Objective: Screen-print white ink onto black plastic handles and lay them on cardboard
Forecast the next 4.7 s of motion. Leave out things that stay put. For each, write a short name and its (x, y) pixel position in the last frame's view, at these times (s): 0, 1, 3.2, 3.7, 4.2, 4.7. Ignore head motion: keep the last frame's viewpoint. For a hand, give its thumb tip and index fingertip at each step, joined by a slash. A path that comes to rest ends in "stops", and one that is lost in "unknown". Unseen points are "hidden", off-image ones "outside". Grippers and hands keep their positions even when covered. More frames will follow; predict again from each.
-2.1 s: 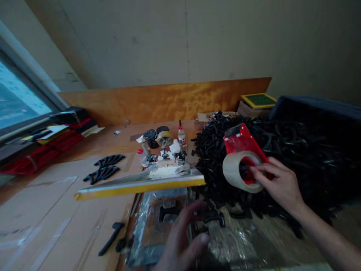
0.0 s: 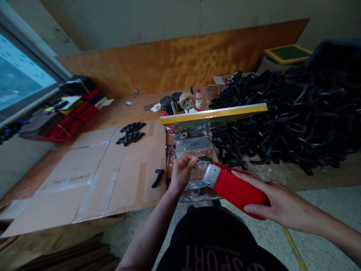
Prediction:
red tape dispenser with clear tape roll: (236, 190) (246, 167) (204, 102) stops
strip of clear tape: (200, 164) (219, 165) hidden (219, 158) (203, 161) (206, 156)
left hand: (196, 159)/(196, 164) (216, 171)/(222, 173) (227, 146)/(222, 153) (223, 154)/(217, 158) (205, 155)/(200, 157) (204, 151)/(203, 152)
right hand: (245, 207)/(232, 171) (246, 178)/(241, 159) (233, 94)/(229, 95) (231, 160)/(220, 147) (207, 164)/(207, 163) (209, 158)/(207, 150)

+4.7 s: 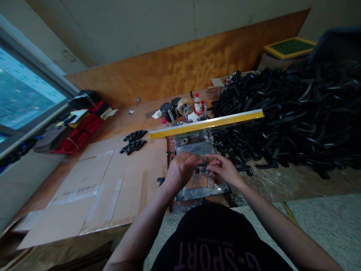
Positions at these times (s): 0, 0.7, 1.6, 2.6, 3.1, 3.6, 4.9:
strip of clear tape: (204, 166) (206, 162) (199, 160) (199, 141) stops
left hand: (200, 162)/(200, 162) (204, 165)/(204, 163) (197, 166)/(181, 142) (198, 145)/(198, 146) (199, 146)/(199, 147) (198, 143)/(198, 144) (197, 139)/(198, 140)
right hand: (207, 168)/(206, 158) (205, 163)/(202, 155) (206, 157)/(206, 161) (199, 136)/(201, 137) stops

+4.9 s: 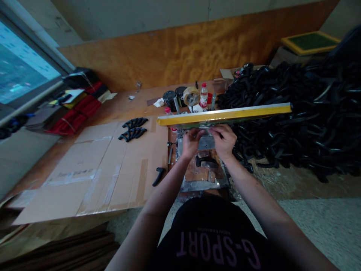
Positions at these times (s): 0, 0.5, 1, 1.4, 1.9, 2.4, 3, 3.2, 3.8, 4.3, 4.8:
strip of clear tape: (205, 131) (206, 133) (206, 131) (206, 129) (206, 128) (207, 129) (207, 132) (207, 131) (206, 130) (207, 131) (209, 137)
left hand: (204, 131)/(204, 133) (205, 136)/(205, 137) (204, 132)/(204, 133) (203, 129)/(204, 130) (204, 129)/(204, 130) (205, 129)/(206, 130) (204, 135)/(204, 136) (203, 133)/(203, 133) (204, 129)/(204, 129) (205, 132)/(205, 133) (206, 145)/(206, 148)

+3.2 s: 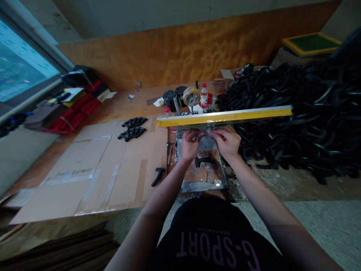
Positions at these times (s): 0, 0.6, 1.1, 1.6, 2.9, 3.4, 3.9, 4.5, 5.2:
left hand: (203, 134)/(203, 134) (204, 130)/(204, 130) (205, 133)/(204, 134) (206, 146)/(206, 150) (208, 156)/(208, 162) (205, 139)/(205, 137) (203, 131)/(196, 133) (203, 130)/(198, 130) (203, 129)/(201, 130)

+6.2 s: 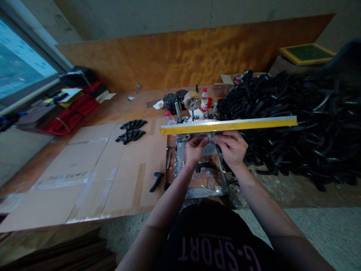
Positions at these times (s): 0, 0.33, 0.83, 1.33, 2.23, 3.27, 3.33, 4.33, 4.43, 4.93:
strip of clear tape: (210, 136) (210, 136) (210, 143) (210, 139) (217, 134) (215, 136) (215, 136) (214, 139) stops
right hand: (215, 138)/(213, 138) (214, 141)/(211, 141) (216, 146)/(213, 149) (219, 139)/(214, 140) (226, 137)/(224, 134) (220, 136)/(217, 134) (220, 136)/(217, 134) (222, 136)/(222, 134) stops

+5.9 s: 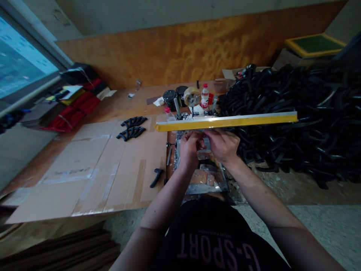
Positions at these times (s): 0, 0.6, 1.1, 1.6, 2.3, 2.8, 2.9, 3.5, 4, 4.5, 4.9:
strip of clear tape: (204, 135) (203, 136) (205, 141) (195, 142) hidden hidden hidden hidden hidden hidden hidden
screen-printing frame with green mesh and yellow edge: (224, 122) (224, 122) (224, 122) (224, 122) (222, 123) (214, 156) (212, 162) (207, 162) stops
small ink-covered squeegee: hidden hidden hidden hidden hidden (226, 138) (226, 138) (218, 148) (204, 147) (189, 151) (195, 171)
left hand: (200, 136)/(203, 140) (201, 133)/(202, 139) (201, 131)/(200, 139) (188, 140)/(191, 144) (157, 128)/(163, 128) (167, 156)/(176, 158) (176, 167)/(180, 165) (185, 179)/(181, 170) stops
right hand: (209, 135)/(202, 132) (206, 134)/(203, 132) (211, 140)/(205, 138) (206, 137)/(200, 134) (218, 141)/(214, 140) (242, 151)/(239, 151) (241, 144)/(239, 142) (221, 152)/(227, 137) (212, 150)/(215, 148) (203, 153)/(202, 151) (209, 173)/(206, 173)

